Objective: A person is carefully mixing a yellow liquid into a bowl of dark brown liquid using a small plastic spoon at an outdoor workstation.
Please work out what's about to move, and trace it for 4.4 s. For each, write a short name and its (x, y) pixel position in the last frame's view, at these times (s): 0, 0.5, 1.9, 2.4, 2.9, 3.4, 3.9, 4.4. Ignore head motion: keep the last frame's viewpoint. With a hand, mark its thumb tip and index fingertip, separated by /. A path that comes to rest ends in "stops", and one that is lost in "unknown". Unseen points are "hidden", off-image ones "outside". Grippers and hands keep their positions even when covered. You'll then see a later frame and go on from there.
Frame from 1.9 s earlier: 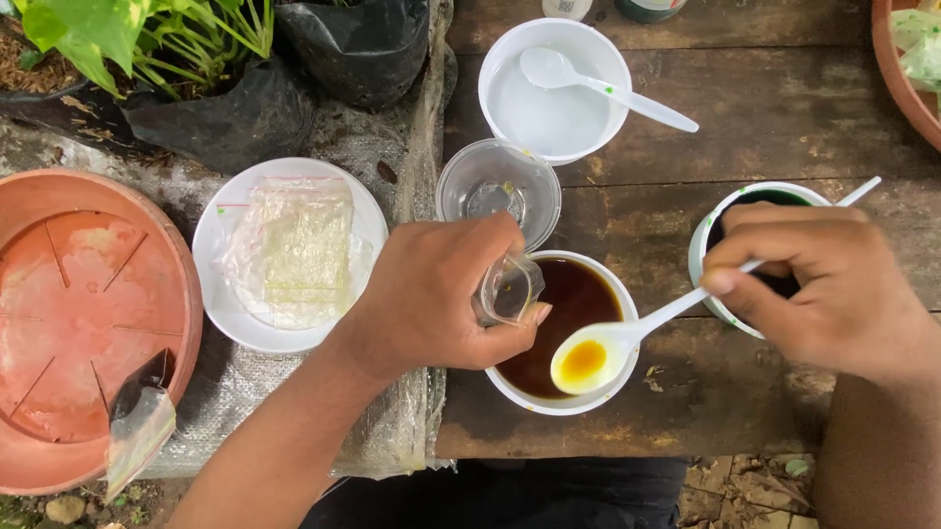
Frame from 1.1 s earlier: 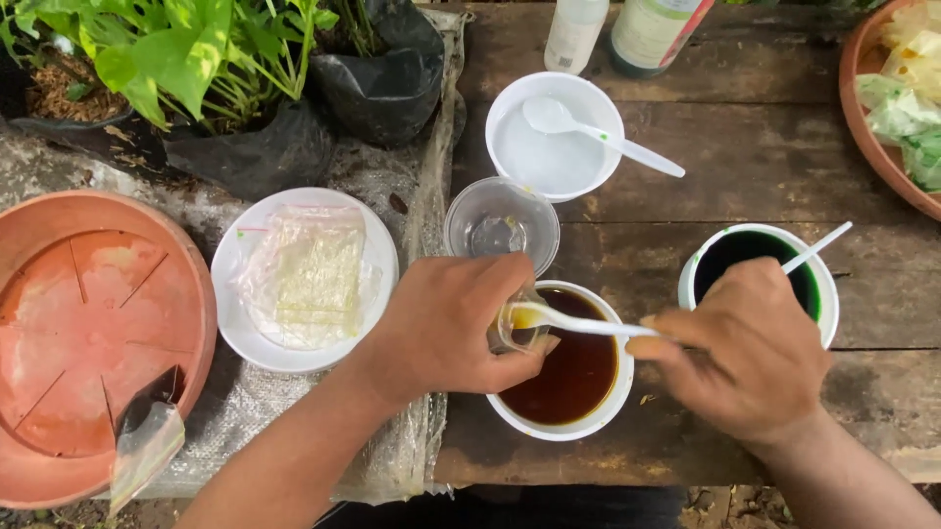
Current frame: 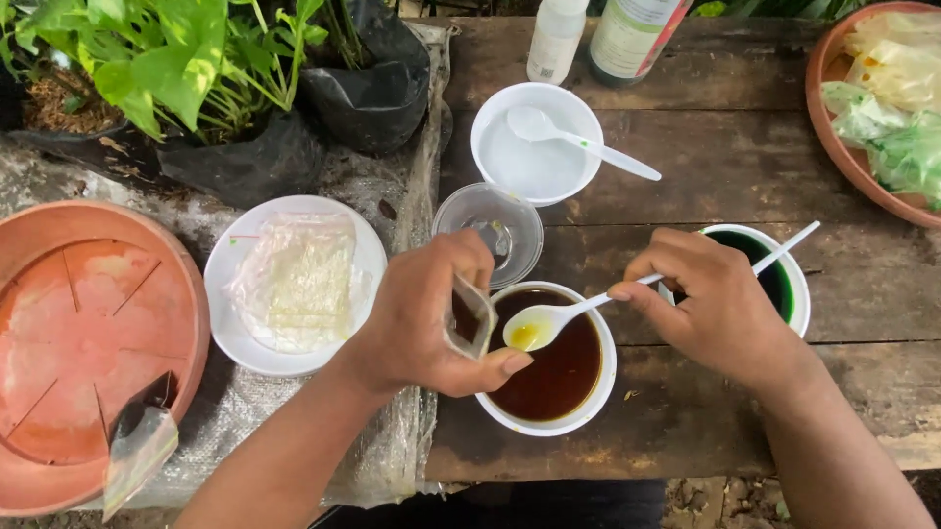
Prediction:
white plastic spoon: (584, 306) (570, 315) (590, 353) (645, 335) (601, 313) (586, 335) (601, 324) (601, 316)
small clear zip bag: (469, 316) (476, 322) (490, 322) (503, 327) (507, 344) (509, 335) (508, 323) (492, 314)
left hand: (525, 355)/(471, 289) (521, 407)/(475, 297) (542, 382)/(481, 306) (544, 403)/(496, 304) (559, 393)/(502, 313) (559, 371)/(503, 306) (554, 356)/(501, 300) (544, 354)/(483, 297)
right hand: (613, 292)/(630, 288) (601, 300)/(620, 299) (603, 317)/(628, 333) (696, 280)/(706, 309) (662, 290)/(668, 302) (604, 352)/(652, 337) (659, 337)/(688, 349) (628, 282)/(653, 299)

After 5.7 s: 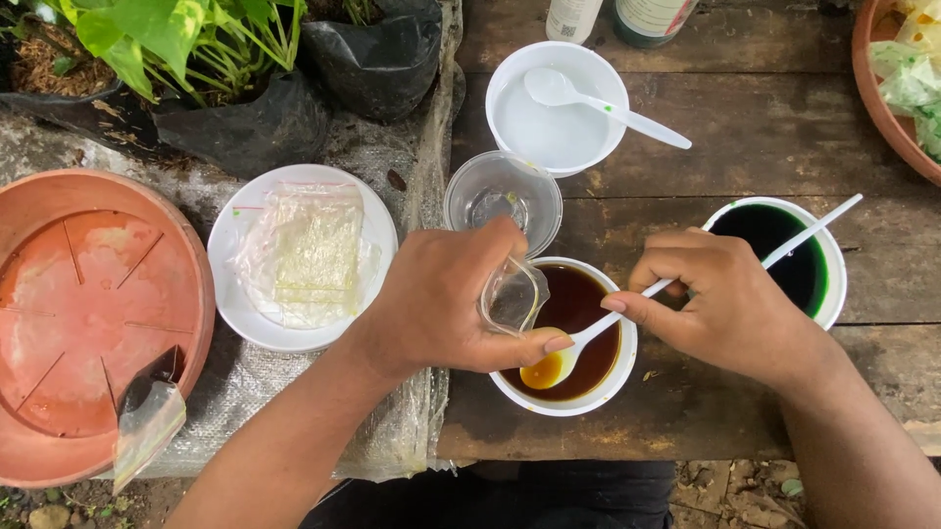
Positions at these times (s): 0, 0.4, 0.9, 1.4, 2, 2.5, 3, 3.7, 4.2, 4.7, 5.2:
white plastic spoon: (597, 328) (601, 335) (645, 339) (642, 298) (619, 298) (594, 329) (682, 262) (607, 289) (603, 310) (597, 328) (597, 333)
left hand: (568, 338)/(499, 276) (568, 341)/(501, 276) (564, 332)/(504, 276) (541, 344)/(512, 282) (572, 344)/(518, 281) (570, 337)/(523, 278) (567, 337)/(513, 280) (569, 343)/(506, 280) stops
right hand: (607, 303)/(644, 311) (606, 306)/(648, 315) (663, 298)/(694, 317) (705, 260)/(713, 285) (660, 305)/(686, 295) (619, 362)/(674, 337) (749, 209)/(769, 258) (622, 269)/(649, 277) (610, 286)/(652, 299) (600, 307)/(650, 314) (599, 312)/(648, 316)

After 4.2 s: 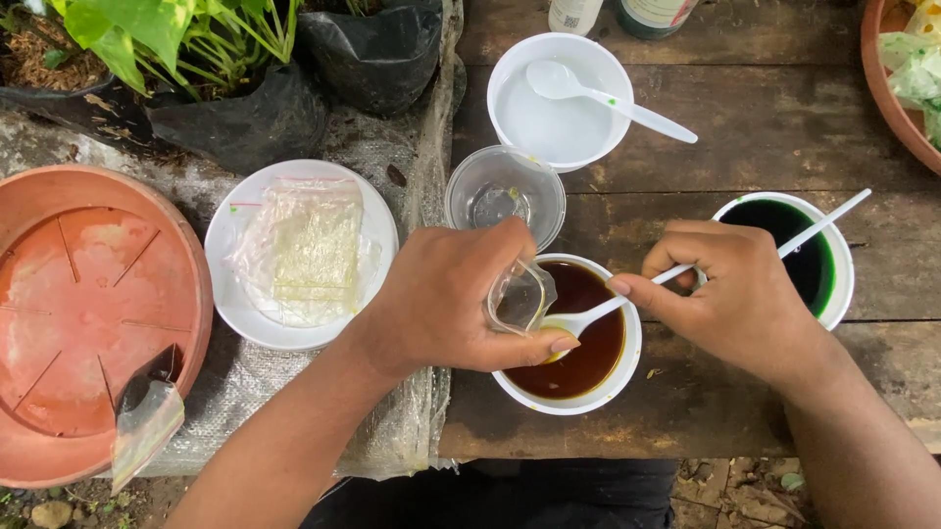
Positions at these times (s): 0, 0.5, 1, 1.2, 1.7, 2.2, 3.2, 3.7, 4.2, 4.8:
white plastic spoon: (606, 307) (600, 326) (600, 331) (600, 331) (604, 330) (658, 329) (626, 300) (600, 327) (676, 283) (606, 277)
left hand: (572, 340)/(509, 277) (573, 342)/(510, 275) (573, 343)/(514, 274) (573, 343)/(515, 274) (573, 343)/(513, 276) (565, 331)/(509, 278) (575, 346)/(516, 278) (575, 339)/(520, 280) (571, 345)/(517, 281) (559, 354)/(499, 274)
right hand: (614, 283)/(656, 297) (603, 305)/(654, 311) (602, 309)/(652, 313) (602, 310)/(652, 314) (610, 307)/(661, 315) (687, 275)/(721, 301) (658, 326)/(700, 307) (624, 361)/(685, 344) (743, 238)/(756, 272) (621, 255)/(658, 274)

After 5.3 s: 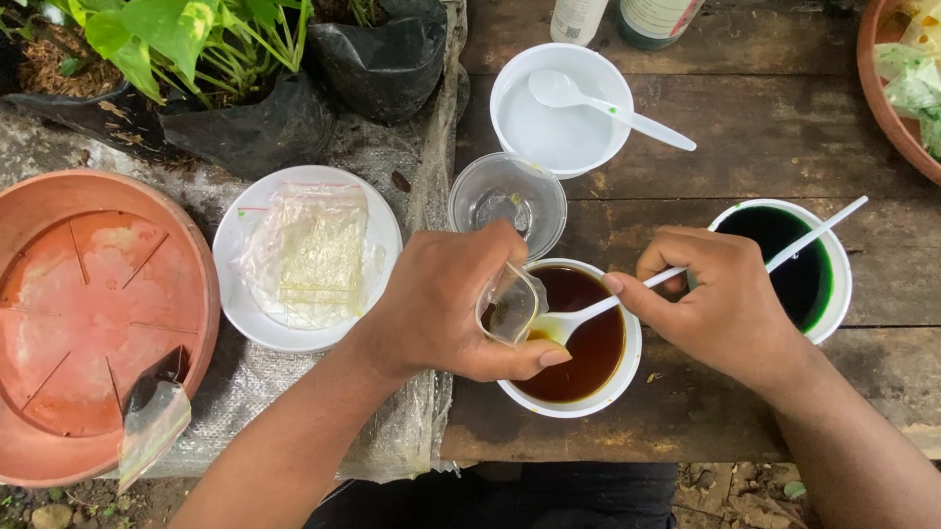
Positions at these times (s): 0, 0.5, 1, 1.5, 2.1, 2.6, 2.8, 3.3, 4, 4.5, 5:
white plastic spoon: (600, 307) (595, 326) (595, 332) (585, 340) (594, 303) (597, 282) (566, 297) (523, 338) (529, 408) (617, 313) (581, 299)
small clear zip bag: (509, 304) (512, 305) (512, 306) (488, 293) (429, 400) (471, 374) (473, 377) (471, 388) (479, 400) (456, 412) (461, 411)
left hand: (561, 354)/(504, 278) (562, 352)/(503, 281) (563, 349)/(501, 283) (546, 346)/(477, 276) (502, 436)/(439, 378) (539, 406)/(472, 362) (539, 408)/(471, 360) (537, 415)/(464, 357) (540, 418)/(466, 380) (525, 442)/(464, 383) (529, 444)/(466, 382)
right hand: (607, 279)/(648, 299) (600, 293)/(653, 313) (598, 300)/(646, 316) (591, 298)/(636, 318) (609, 259)/(652, 289) (617, 228)/(664, 271) (577, 240)/(635, 274) (524, 307)/(588, 301) (554, 411)/(614, 429) (627, 304)/(688, 300) (584, 287)/(640, 277)

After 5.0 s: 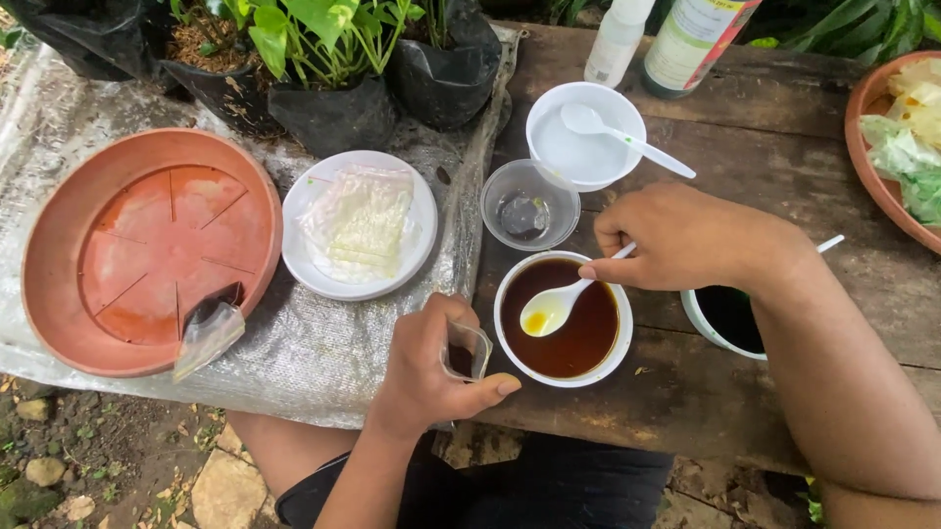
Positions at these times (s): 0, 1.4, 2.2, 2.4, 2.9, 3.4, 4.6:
white plastic spoon: (579, 285) (601, 272) (543, 303) (539, 306) (536, 312) (534, 315) (662, 262)
small clear zip bag: (465, 353) (464, 352) (460, 363) (458, 367) (457, 367) (460, 365) outside
left hand: (518, 384)/(471, 333) (518, 384)/(472, 333) (508, 392)/(470, 317) (509, 398)/(465, 322) (507, 395)/(462, 329) (508, 395)/(465, 330) outside/(100, 423)
right hand: (583, 274)/(632, 272) (608, 259)/(672, 261) (563, 296)/(599, 299) (565, 302)/(591, 298) (560, 307)/(587, 301) (558, 315)/(583, 301) (684, 276)/(710, 273)

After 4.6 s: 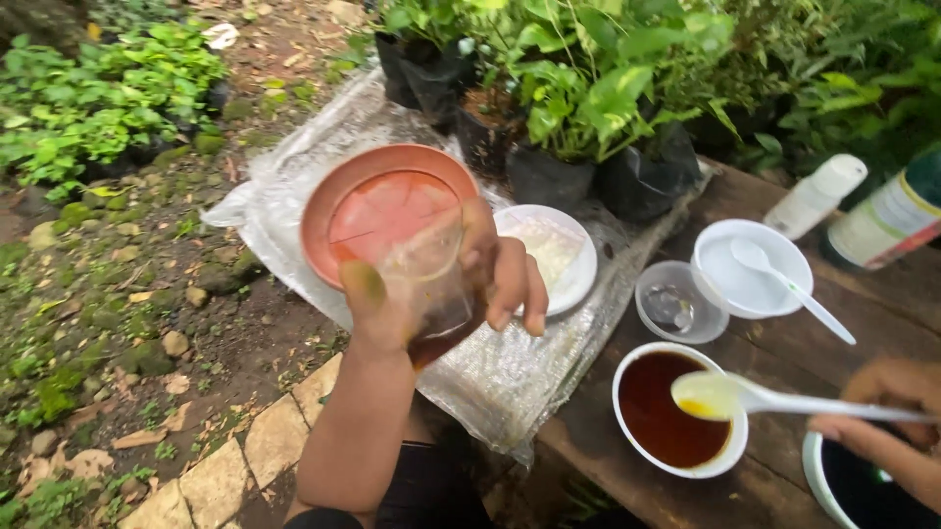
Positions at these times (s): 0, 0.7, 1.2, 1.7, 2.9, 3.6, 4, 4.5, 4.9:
white plastic spoon: (794, 404) (734, 394) (723, 391) (721, 383) (724, 378) (654, 383) (655, 391) (754, 388) (732, 385)
small clear zip bag: (431, 294) (459, 285) (579, 364) (577, 373) (583, 379) (582, 387) (583, 383) stops
left hand: (363, 276)/(472, 277) (420, 272)/(487, 258) (606, 404)/(585, 352) (602, 416)/(584, 363) (611, 432)/(590, 370) stops
right hand: (814, 426)/(844, 436) (793, 405)/(769, 406) (775, 394)/(777, 411) (755, 388)/(777, 395) (760, 386)/(788, 390) (701, 409)/(712, 392) (706, 415)/(719, 400) (786, 398)/(813, 400) (764, 391)/(795, 397)

